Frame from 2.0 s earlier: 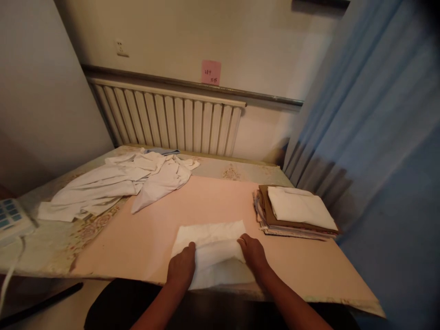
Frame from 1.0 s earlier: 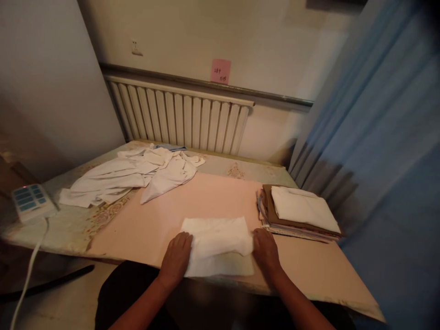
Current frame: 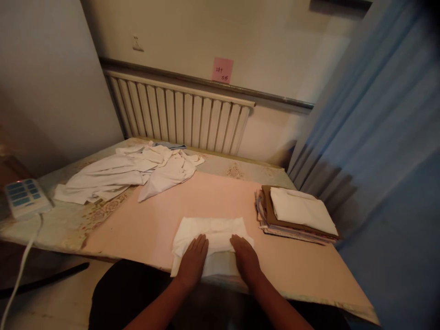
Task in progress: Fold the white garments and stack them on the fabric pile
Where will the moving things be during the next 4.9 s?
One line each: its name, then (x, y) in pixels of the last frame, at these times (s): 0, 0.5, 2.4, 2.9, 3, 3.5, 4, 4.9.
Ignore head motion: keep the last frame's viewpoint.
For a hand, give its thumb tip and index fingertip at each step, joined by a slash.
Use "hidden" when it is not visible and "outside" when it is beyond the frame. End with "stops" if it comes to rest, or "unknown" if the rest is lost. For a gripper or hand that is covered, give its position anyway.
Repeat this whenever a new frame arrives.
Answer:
white T-shirt: (215, 243) (215, 243) (209, 223) (216, 218) (217, 217) (218, 216) (219, 217) (217, 219)
left hand: (198, 253)/(208, 241) (192, 255)/(203, 243) (196, 181)/(196, 184) (230, 193)/(228, 194) (230, 195)/(229, 195) (232, 194)/(232, 194) (232, 195)/(234, 195) (232, 193)/(232, 191)
right hand: (241, 251)/(230, 239) (243, 254)/(231, 241) (238, 188)/(235, 192) stops

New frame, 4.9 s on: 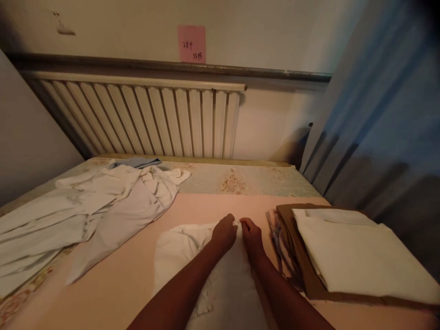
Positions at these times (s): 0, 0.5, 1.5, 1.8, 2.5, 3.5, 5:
white T-shirt: (214, 286) (205, 288) (205, 291) (206, 294) (209, 299) (210, 324) outside
left hand: (233, 226)/(234, 222) (182, 242)/(176, 225) (175, 223)/(175, 226) (188, 234)/(190, 227) (200, 241)/(203, 242) (193, 280)/(200, 256) outside
right hand: (243, 222)/(238, 224) (242, 223)/(237, 223) (242, 224)/(237, 225) (242, 224)/(237, 225) (242, 225)/(237, 225) (255, 248)/(248, 241) outside

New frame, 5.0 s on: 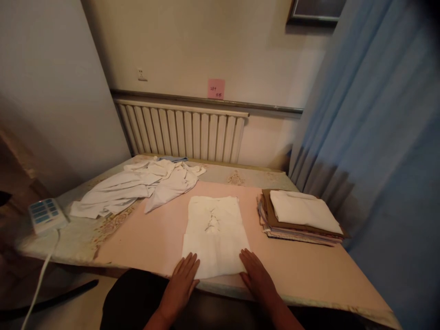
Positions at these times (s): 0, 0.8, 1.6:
left hand: (196, 276)/(201, 261) (182, 278)/(199, 264) (222, 256)/(225, 244)
right hand: (247, 272)/(239, 255) (255, 272)/(240, 259) (238, 259)/(228, 245)

